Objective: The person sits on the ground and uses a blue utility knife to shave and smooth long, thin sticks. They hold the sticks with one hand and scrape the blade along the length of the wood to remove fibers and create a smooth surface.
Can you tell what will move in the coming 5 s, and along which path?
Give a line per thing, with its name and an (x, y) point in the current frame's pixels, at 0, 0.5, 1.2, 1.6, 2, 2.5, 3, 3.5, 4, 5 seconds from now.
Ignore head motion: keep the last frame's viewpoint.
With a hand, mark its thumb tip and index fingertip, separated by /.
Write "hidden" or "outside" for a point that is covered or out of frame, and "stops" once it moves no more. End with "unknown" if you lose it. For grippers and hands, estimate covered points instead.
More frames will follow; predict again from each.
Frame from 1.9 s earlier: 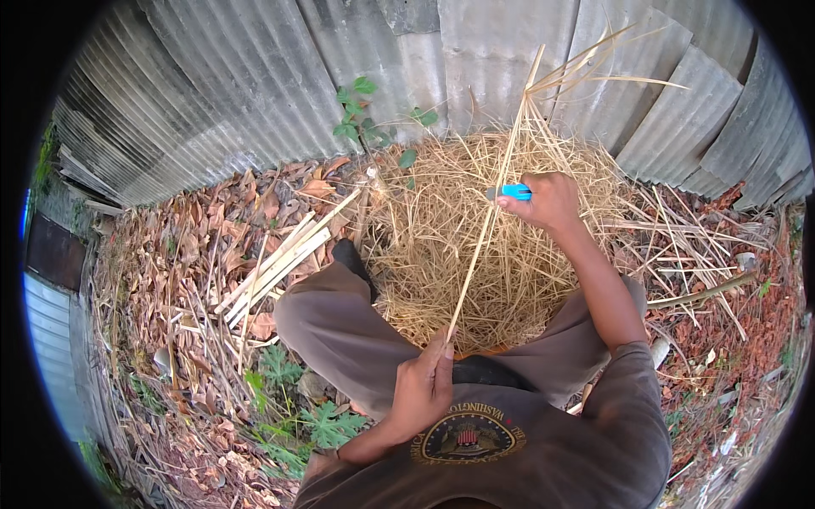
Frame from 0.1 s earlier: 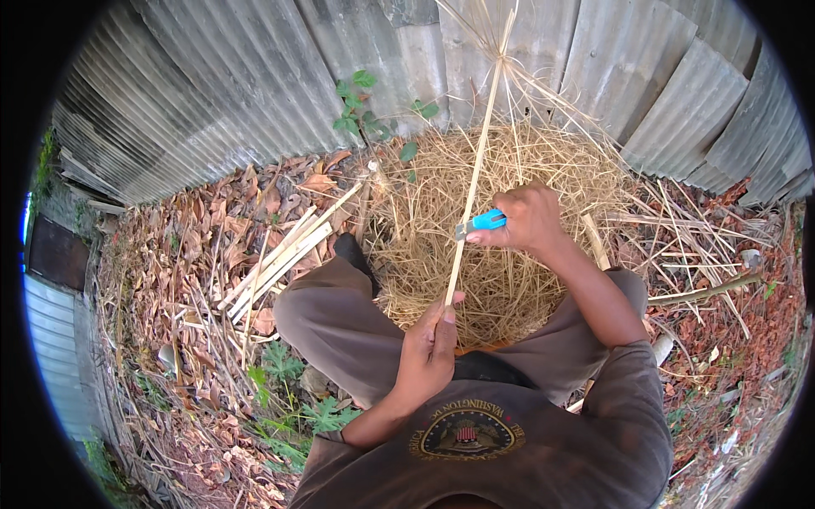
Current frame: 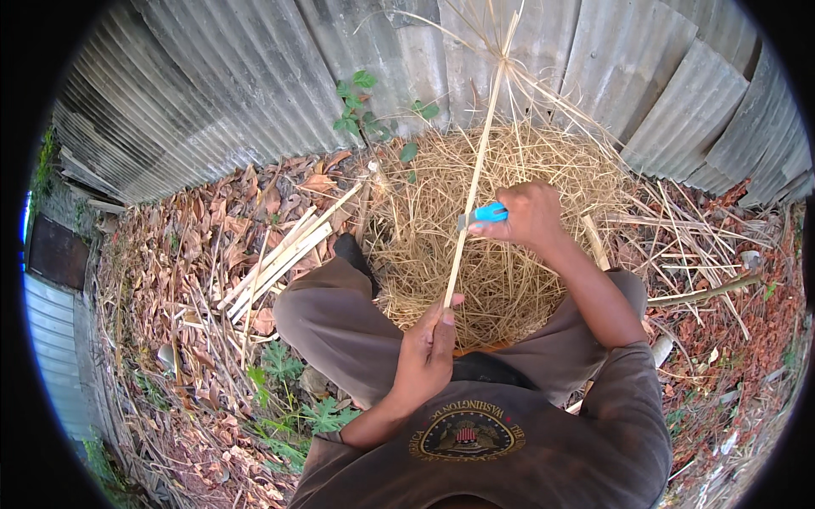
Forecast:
blue utility knife: (489, 213) (530, 163) (544, 163) (486, 239) (485, 234) (532, 164) (574, 132) (486, 258) (478, 259) (520, 175)
long thin stick with frayed shavings: (476, 176) (503, 199) (491, 204) (474, 174) (473, 168) (504, 210) (523, 227) (470, 186) (462, 173) (492, 199)
left hand: (451, 322)/(463, 301) (454, 360)/(464, 340) (439, 347)/(455, 342) (445, 322)/(465, 321) (446, 323)/(461, 319) (459, 364)/(473, 358) (456, 379)/(470, 372) (442, 331)/(462, 337) (447, 322)/(460, 328) (466, 362)/(476, 366)
right hand: (473, 223)/(517, 211) (506, 174)/(544, 184) (519, 165)/(553, 195) (466, 269)/(509, 249) (465, 260)/(511, 242) (507, 173)/(543, 187) (554, 122)/(577, 145) (470, 272)/(510, 260) (461, 286)/(505, 258) (498, 181)/(534, 189)

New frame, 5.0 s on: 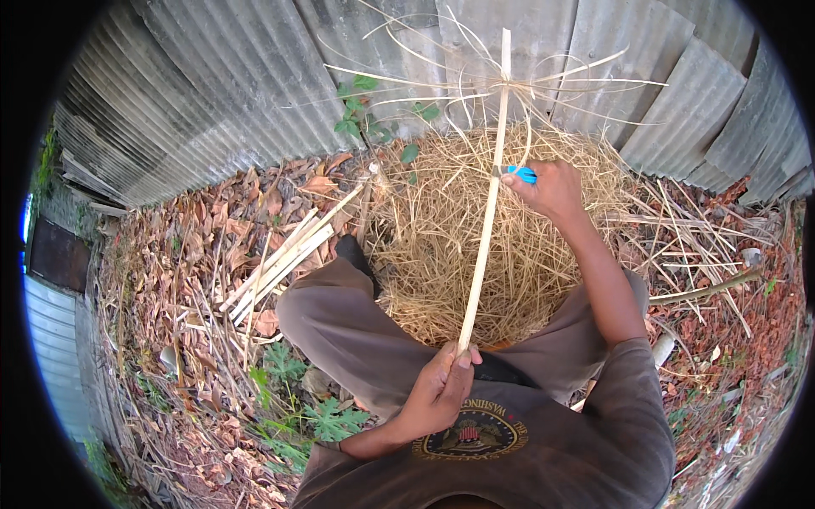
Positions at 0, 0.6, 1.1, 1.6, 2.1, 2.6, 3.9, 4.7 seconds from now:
blue utility knife: (521, 174) (568, 137) (488, 244) (476, 260) (498, 207) (544, 149) (500, 232) (581, 182)
long thin stick with frayed shavings: (493, 197) (522, 229) (465, 189) (472, 184) (483, 194) (505, 226) (463, 214) (490, 198)
left hand: (468, 359)/(478, 363) (467, 385)/(477, 388) (439, 339)/(454, 335) (445, 339)/(452, 326) (449, 352)/(454, 339) (457, 387)/(462, 373) (441, 210)/(455, 187) (409, 232)/(401, 207)
right hand: (498, 181)/(535, 189) (549, 127)/(567, 146) (472, 254)/(512, 250) (460, 273)/(502, 253) (477, 225)/(520, 219) (521, 149)/(551, 170) (494, 243)/(507, 242) (578, 197)/(594, 193)

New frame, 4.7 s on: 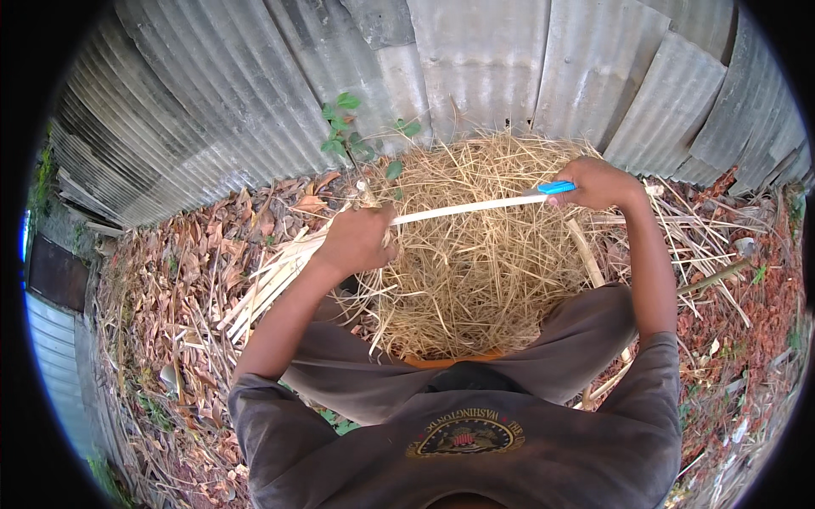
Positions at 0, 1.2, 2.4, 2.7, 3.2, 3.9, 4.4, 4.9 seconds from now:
blue utility knife: (555, 187) (517, 165) (533, 136) (463, 240) (490, 195) (468, 243) (494, 194) (547, 137)
long thin stick with frayed shavings: (465, 209) (502, 150) (487, 216) (462, 197) (468, 210) (460, 212) (463, 233) (488, 248)
left hand: (389, 246)/(381, 222) (485, 266)/(477, 273) (468, 281)/(462, 292) (452, 272)/(440, 292) (458, 291)/(445, 312) (452, 309)/(446, 309) (448, 342)/(440, 351) (451, 380)/(447, 382)
right hand: (552, 202)/(569, 197) (488, 164)/(482, 181) (502, 147)/(536, 166) (445, 257)/(489, 239) (466, 216)/(509, 215) (454, 254)/(499, 235) (477, 203)/(519, 203) (516, 147)/(548, 170)

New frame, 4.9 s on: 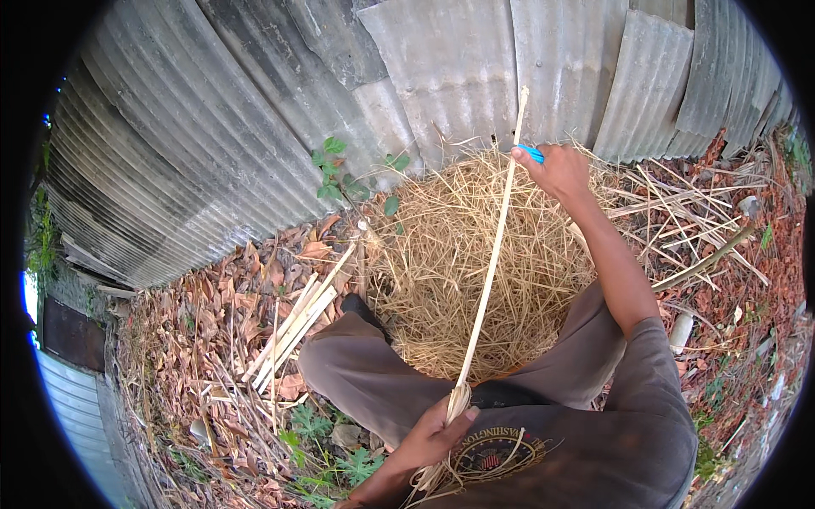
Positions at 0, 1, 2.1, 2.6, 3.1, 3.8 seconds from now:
blue utility knife: (531, 153) hidden (525, 181) (590, 136) (619, 140) (490, 310)
long thin stick with frayed shavings: (490, 275) (463, 260) (397, 279) (447, 236) (513, 248) (424, 237)
left hand: (473, 407)/(469, 409) (453, 397)/(446, 408) (485, 198)/(490, 198) (352, 339)/(332, 332) (434, 362)/(430, 381) (468, 348)/(481, 352)
right hand: (502, 170)/(538, 185) (549, 135)/(552, 159) (501, 166)/(511, 184) (573, 113)/(575, 125) (616, 111)/(609, 118) (475, 335)/(507, 302)

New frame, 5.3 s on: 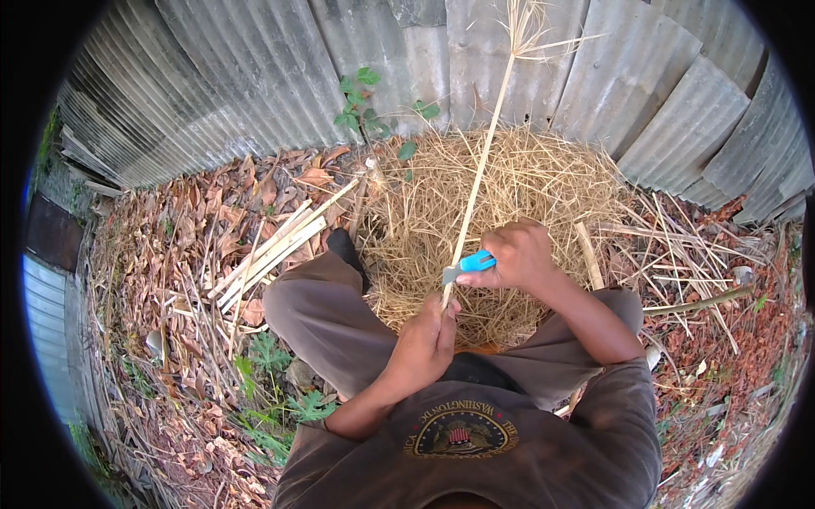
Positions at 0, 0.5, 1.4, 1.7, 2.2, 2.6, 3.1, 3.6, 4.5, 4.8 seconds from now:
blue utility knife: (475, 262) (506, 198) (463, 269) (471, 254) (475, 250) (508, 202) (494, 218) (576, 133) (501, 196) (491, 231)
long thin stick with frayed shavings: (483, 165) (498, 176) (482, 165) (484, 160) (488, 167) (492, 175) (495, 179) (507, 228) (494, 173) (486, 162)
left hand: (450, 317)/(450, 308) (447, 337)/(450, 329) (443, 319)/(441, 309) (440, 326)/(437, 312) (437, 338)/(433, 322) (430, 352)/(427, 336) (427, 362)/(425, 344) (428, 394)/(427, 380) (448, 301)/(454, 323) (444, 283)/(449, 312)
right hand: (458, 280)/(504, 258) (489, 207)/(527, 215) (447, 287)/(493, 268) (460, 254)/(507, 244) (464, 255)/(507, 246) (482, 225)/(522, 224) (485, 212)/(526, 216) (561, 122)/(580, 143) (488, 202)/(504, 208) (468, 254)/(502, 245)

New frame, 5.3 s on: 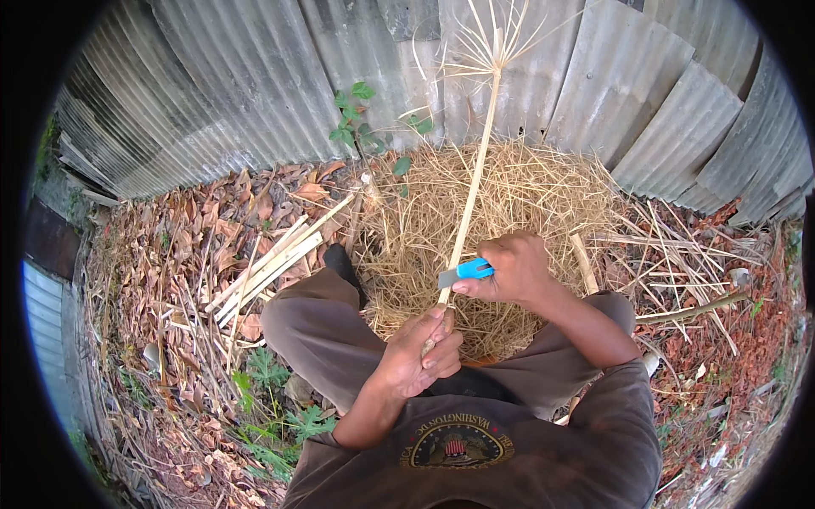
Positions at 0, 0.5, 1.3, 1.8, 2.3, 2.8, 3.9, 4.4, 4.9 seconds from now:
blue utility knife: (472, 270) (496, 233) (492, 243) (502, 216) (519, 207) (556, 165) (561, 155) (544, 188) (523, 189)
long thin stick with frayed shavings: (476, 181) (486, 187) (489, 184) (489, 195) (493, 229) (505, 242) (496, 250) (496, 245) (446, 225)
left hand: (438, 306)/(436, 337) (438, 327)/(436, 362) (437, 325)/(434, 358) (435, 349)/(431, 383) (422, 386)/(418, 414) (419, 408)/(416, 431) (412, 404)/(407, 426) (382, 368)/(406, 378) (347, 277)/(363, 247)
right hand: (459, 272)/(500, 255) (471, 252)/(510, 248) (471, 268)/(513, 252) (488, 215)/(516, 223) (507, 206)/(532, 216) (540, 161)/(559, 185) (548, 151)/(563, 172) (526, 175)/(521, 196) (519, 170)/(506, 185)

